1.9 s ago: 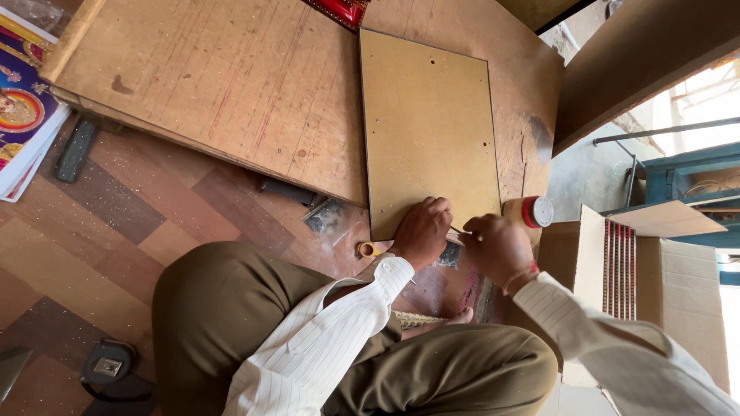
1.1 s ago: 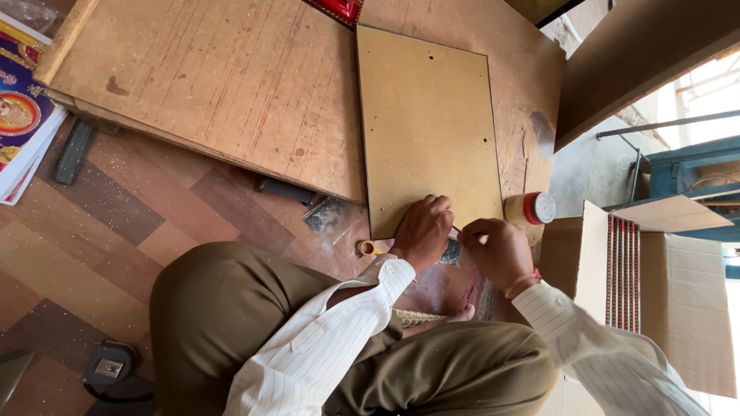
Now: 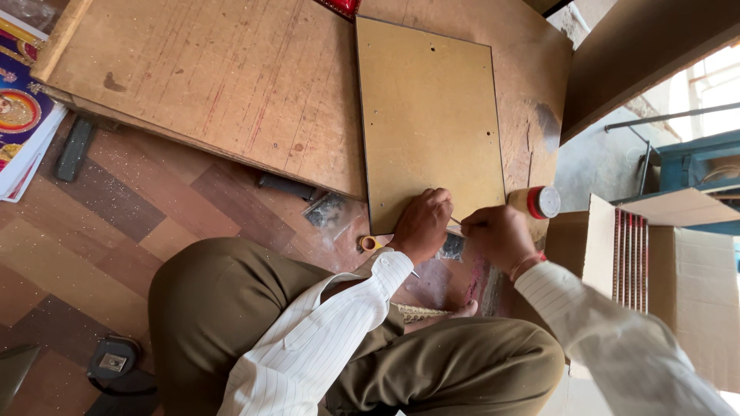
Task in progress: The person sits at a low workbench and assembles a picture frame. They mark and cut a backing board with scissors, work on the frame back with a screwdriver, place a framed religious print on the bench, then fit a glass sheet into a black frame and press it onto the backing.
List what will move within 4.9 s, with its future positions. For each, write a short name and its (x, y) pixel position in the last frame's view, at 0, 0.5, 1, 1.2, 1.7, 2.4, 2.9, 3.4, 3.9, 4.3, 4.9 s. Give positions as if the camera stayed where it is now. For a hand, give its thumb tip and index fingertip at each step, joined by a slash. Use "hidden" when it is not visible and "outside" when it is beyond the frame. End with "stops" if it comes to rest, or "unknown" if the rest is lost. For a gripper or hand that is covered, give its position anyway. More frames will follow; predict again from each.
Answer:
left hand: (437, 217)/(447, 216) (443, 220)/(445, 222) (451, 225)/(453, 223) (446, 228)/(446, 237) (444, 219)/(445, 221) stops

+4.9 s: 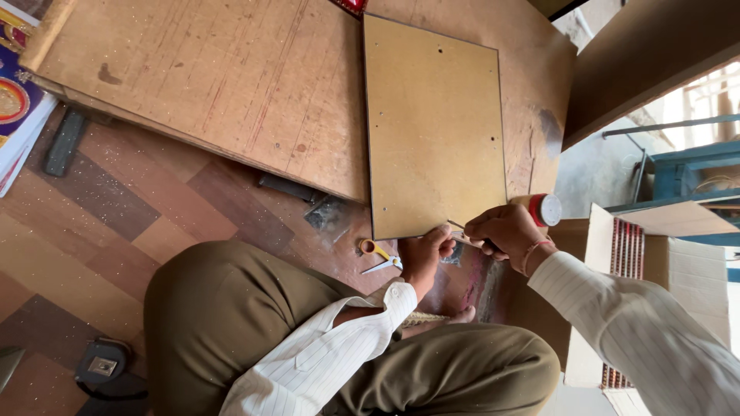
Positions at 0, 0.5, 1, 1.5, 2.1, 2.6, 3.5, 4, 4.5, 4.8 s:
red picture frame with deity print: (435, 125) (435, 125) (435, 125) (435, 125) (435, 125) (435, 125) (418, 141) (607, 213) (578, 276) (589, 317)
black-handled screwdriver: (467, 230) (465, 228) (481, 235) (461, 227) (478, 239) (450, 256) (399, 286) (399, 286) hidden hidden
left hand: (446, 226)/(447, 229) (446, 227)/(447, 229) (447, 226)/(446, 228) (448, 226)/(447, 230) (447, 226)/(447, 228) (418, 237)/(412, 249) (365, 133)/(358, 119) (508, 237)/(554, 183) outside/(571, 414) (589, 308)/(616, 241)
right hand: (469, 232)/(468, 233) (472, 235)/(472, 232) (468, 224)/(470, 228) (470, 237)/(468, 232) (462, 229)/(462, 232) (431, 285)/(423, 275) (468, 146)/(479, 154) (516, 211)/(503, 188) (545, 338)/(532, 294) (544, 346)/(531, 295)

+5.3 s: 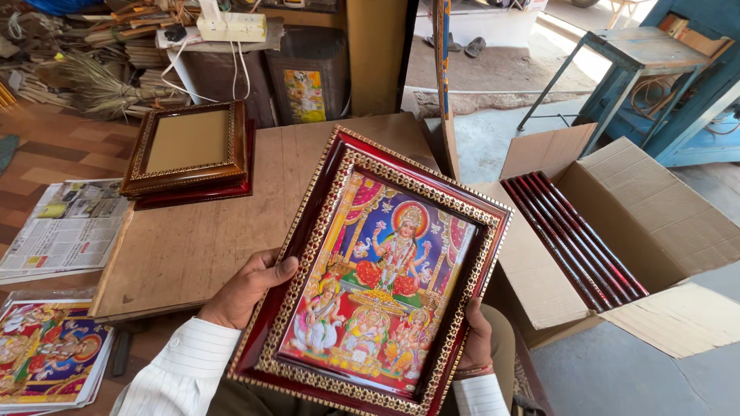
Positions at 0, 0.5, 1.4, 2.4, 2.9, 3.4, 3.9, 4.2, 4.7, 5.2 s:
red picture frame with deity print: (376, 277) (400, 288) (377, 303) (377, 296) (378, 293) (416, 267) (735, 116) (722, 118) (708, 149) (652, 179)
left hand: (295, 258)/(317, 260) (307, 281)/(330, 285) (285, 292)/(302, 282) (293, 283)/(311, 279) (286, 284)/(306, 281) (302, 250)/(322, 252) (475, 346)/(473, 339) (487, 360)/(491, 348) (479, 368)/(486, 352) (471, 371)/(477, 355)
right hand: (475, 299)/(448, 284) (331, 362)/(360, 283) (316, 392)/(319, 309) outside/(366, 375) (412, 412)/(424, 376) (500, 298)/(474, 296) outside outside (713, 159)/(722, 163) (604, 214)/(611, 216)

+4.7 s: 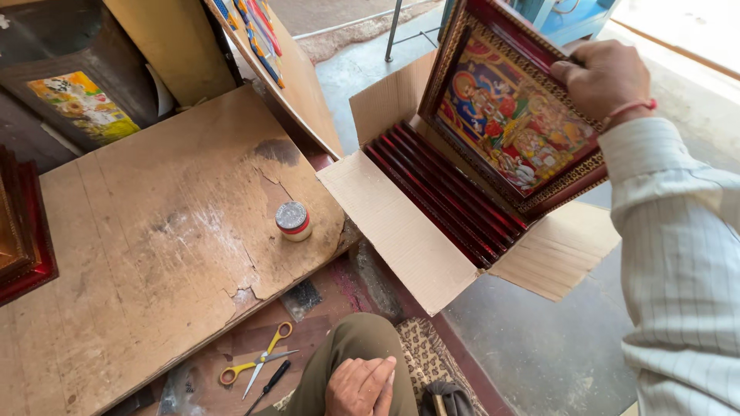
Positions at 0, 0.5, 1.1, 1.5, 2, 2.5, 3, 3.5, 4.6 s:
red picture frame with deity print: (517, 113) (486, 140) (436, 154) (301, 215) (301, 215) (301, 215) (301, 215) (301, 215) hidden
gold-brown frame with black back: (14, 220) (14, 220) (14, 220) (14, 220) (14, 220) outside outside (122, 325) (189, 309)
tan backing board: outside outside outside outside outside outside outside (75, 346) (174, 312)
left hand: (389, 375)/(390, 359) (386, 376)/(386, 360) (393, 361)/(394, 354) (380, 355)/(378, 343) outside outside outside outside (73, 369)/(55, 353)
right hand: (553, 67)/(563, 68) (475, 147)/(484, 146) (463, 171)/(476, 176) (427, 154)/(439, 146) (204, 343)/(200, 330) (209, 336)/(209, 321) (214, 296)/(215, 282) (243, 245)/(226, 247) (264, 264)/(247, 244)

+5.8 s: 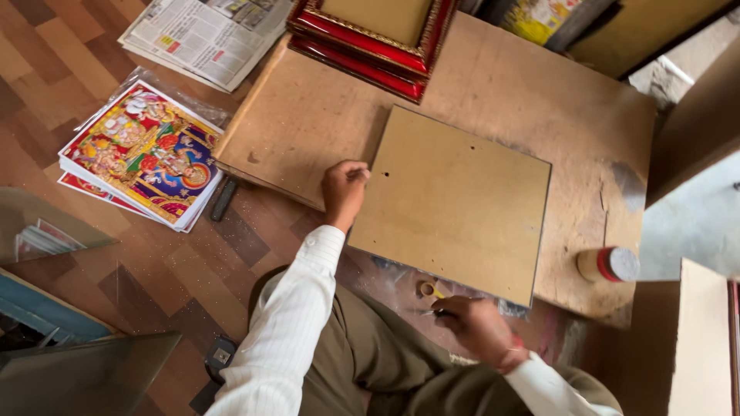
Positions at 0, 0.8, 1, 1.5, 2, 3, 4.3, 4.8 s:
black-handled screwdriver: (442, 312) (430, 145) (433, 150) (422, 149) (417, 147) (587, 299) (452, 220) hidden
tan backing board: (451, 206) (451, 206) (451, 206) (451, 206) (451, 206) (449, 181) (384, 7) (384, 7)
left hand: (367, 170)/(366, 164) (378, 180)/(377, 173) (379, 180)/(378, 173) (377, 180)/(377, 172) (375, 179)/(377, 171) (371, 166)/(373, 148) (364, 161)/(362, 161) (359, 153)/(361, 154)
right hand: (440, 316)/(438, 304) (445, 132)/(446, 131) (433, 134)/(442, 124) (422, 137)/(435, 120) (415, 134)/(423, 121) (604, 268)/(602, 252) (488, 203)/(448, 203) (423, 306)/(417, 298)

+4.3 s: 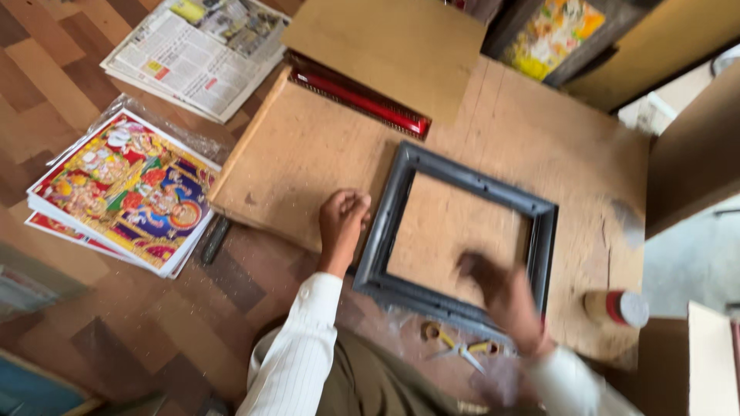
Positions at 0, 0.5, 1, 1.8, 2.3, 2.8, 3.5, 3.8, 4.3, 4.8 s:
clear glass sheet: hidden hidden outside outside outside outside (492, 348) (510, 341) (502, 351) (484, 363)
left hand: (367, 198)/(364, 197) (366, 196)/(367, 195) outside outside outside outside (416, 354)/(443, 348) (467, 382)/(489, 364) (424, 380)/(453, 333) (400, 334)/(430, 316)
right hand: (504, 253)/(459, 249) (424, 344)/(418, 335) (421, 336)/(416, 317) (418, 338)/(413, 321) (415, 340)/(409, 325) (406, 340)/(407, 321) (533, 369)/(518, 335) (520, 364)/(510, 347) (536, 379)/(526, 348) (542, 370)/(540, 333)

